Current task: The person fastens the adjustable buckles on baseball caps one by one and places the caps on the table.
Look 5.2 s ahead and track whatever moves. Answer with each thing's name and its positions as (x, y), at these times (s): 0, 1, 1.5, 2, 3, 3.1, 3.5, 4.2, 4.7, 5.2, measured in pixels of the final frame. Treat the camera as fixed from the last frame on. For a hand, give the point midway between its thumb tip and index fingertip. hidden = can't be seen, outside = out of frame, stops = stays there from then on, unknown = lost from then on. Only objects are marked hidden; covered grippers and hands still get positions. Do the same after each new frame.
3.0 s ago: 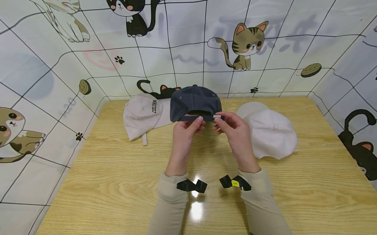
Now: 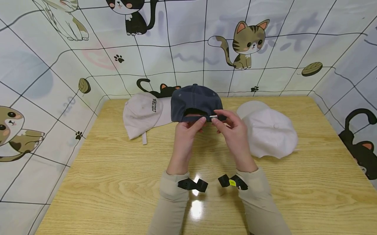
right hand: (216, 116) (213, 122) (213, 123) (214, 121) (214, 123) (214, 122) (212, 123) (212, 124) (212, 124) (208, 127)

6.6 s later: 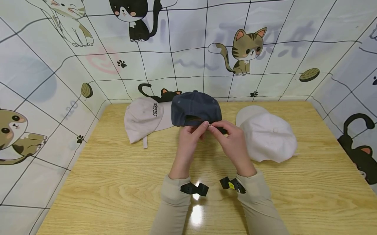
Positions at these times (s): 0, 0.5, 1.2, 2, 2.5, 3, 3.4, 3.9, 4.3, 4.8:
navy blue baseball cap: (196, 107) (197, 107) (197, 108) (197, 107) (198, 108) (200, 112) (201, 122) (198, 130) (190, 131) (179, 129)
left hand: (209, 125) (210, 124) (210, 127) (206, 122) (199, 117) (186, 116) (185, 122) (181, 127) (176, 126) (164, 126)
right hand: (212, 128) (215, 127) (216, 127) (219, 126) (223, 121) (227, 122) (228, 123) (220, 126) (210, 126) (198, 123)

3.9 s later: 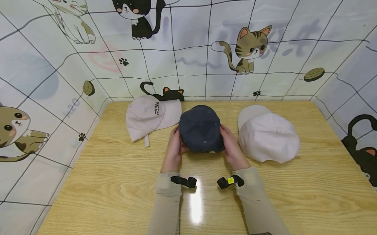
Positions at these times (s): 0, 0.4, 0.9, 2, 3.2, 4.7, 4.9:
navy blue baseball cap: (200, 129) (192, 130) (181, 128) stops
pale pink baseball cap with black lettering: (148, 116) (148, 116) (148, 116) (148, 116) (129, 112) (137, 93) (154, 90)
left hand: (183, 126) (178, 125) (166, 125) (147, 124) (116, 133) (110, 105) (126, 105)
right hand: (222, 125) (212, 125) (200, 123) (201, 122) (217, 128) (217, 128) (213, 131)

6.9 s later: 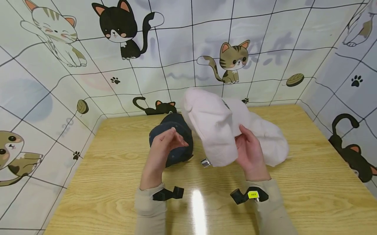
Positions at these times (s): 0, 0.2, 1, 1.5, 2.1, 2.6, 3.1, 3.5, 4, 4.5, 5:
pale pink baseball cap with black lettering: (213, 125) (207, 134) (210, 136) (213, 139) (200, 135) (200, 131) (199, 129) (200, 128) stops
left hand: (181, 135) (174, 122) (184, 126) (193, 131) (179, 130) (176, 127) stops
right hand: (243, 128) (240, 128) (231, 127) unknown

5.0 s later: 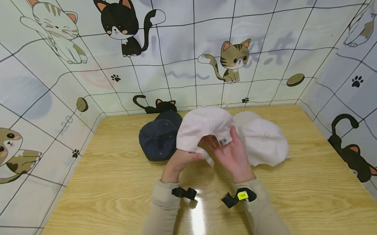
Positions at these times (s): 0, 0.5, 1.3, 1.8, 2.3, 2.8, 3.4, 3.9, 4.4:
pale pink baseball cap with black lettering: (204, 126) (204, 126) (200, 124) (200, 124) (200, 121) (200, 124) (200, 124) (200, 123) (199, 119)
left hand: (208, 148) (219, 142) (210, 135) (210, 135) (212, 138) (217, 153) (223, 155) (226, 146) (218, 141)
right hand: (229, 124) (225, 125) (220, 145) (212, 144) (223, 136) (227, 134) (225, 135) (229, 134) (232, 132)

